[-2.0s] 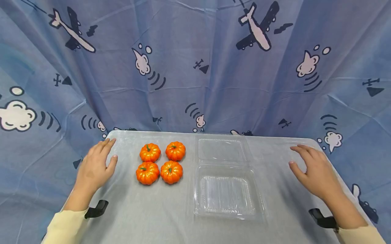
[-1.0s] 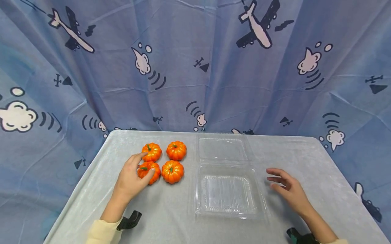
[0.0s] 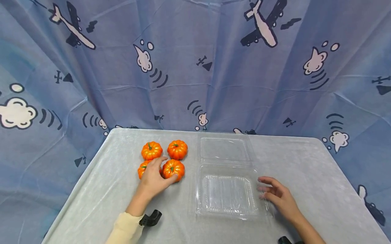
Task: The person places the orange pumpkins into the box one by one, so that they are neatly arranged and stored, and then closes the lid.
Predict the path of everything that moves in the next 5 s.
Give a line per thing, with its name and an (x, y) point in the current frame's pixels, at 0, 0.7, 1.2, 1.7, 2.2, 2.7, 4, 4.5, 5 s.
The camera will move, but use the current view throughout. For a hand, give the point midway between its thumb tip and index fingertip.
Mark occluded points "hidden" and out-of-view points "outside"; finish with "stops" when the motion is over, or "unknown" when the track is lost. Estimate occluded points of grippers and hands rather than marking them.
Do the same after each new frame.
small orange pumpkin: (174, 170) (175, 169) (175, 169) (175, 169) (178, 167) (190, 171) (232, 194) (239, 200) (242, 203)
left hand: (179, 166) (182, 167) (183, 167) (183, 167) (188, 166) (199, 170) (240, 190) (247, 193) (251, 194)

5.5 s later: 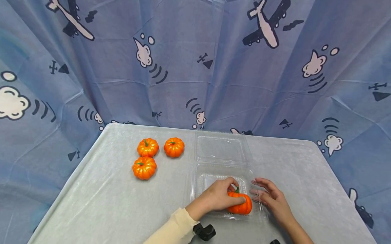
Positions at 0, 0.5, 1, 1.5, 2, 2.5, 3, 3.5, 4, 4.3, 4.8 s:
left hand: (248, 194) (250, 194) (252, 194) (252, 192) (243, 187) (227, 181) (210, 172) (189, 166) (169, 163) (159, 163) (153, 165)

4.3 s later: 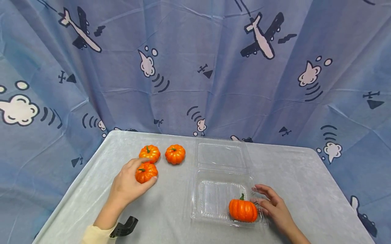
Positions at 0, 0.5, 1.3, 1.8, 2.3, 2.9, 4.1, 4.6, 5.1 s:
small orange pumpkin: (147, 174) (146, 174) (146, 173) (148, 173) (159, 174) (175, 176) (208, 184) (214, 190) (217, 199)
left hand: (160, 168) (154, 171) (154, 173) (156, 172) (165, 173) (180, 173) (214, 180) (220, 186) (224, 194)

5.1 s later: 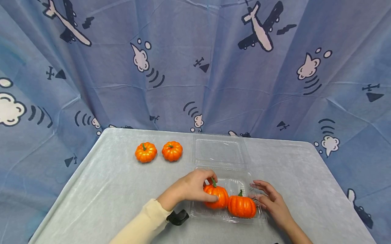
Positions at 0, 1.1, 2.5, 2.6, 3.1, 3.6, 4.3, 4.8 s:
left hand: (222, 191) (224, 196) (225, 197) (225, 198) (226, 201) (227, 200) (225, 198) (222, 201)

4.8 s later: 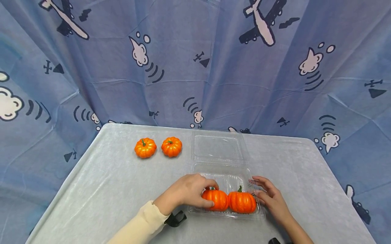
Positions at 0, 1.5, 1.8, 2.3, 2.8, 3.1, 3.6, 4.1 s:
left hand: (221, 197) (220, 197) (221, 196) (218, 197) (219, 195) (217, 188) (208, 171) (197, 153)

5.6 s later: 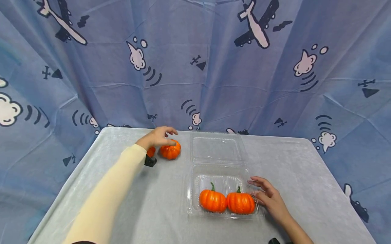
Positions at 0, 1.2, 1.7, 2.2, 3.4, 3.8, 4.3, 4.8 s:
small orange pumpkin: (170, 150) (172, 149) (172, 151) (173, 151) (193, 156) (202, 163) (205, 168) (205, 172)
left hand: (183, 139) (183, 146) (184, 148) (185, 149) (205, 154) (214, 161) (216, 167) (216, 171)

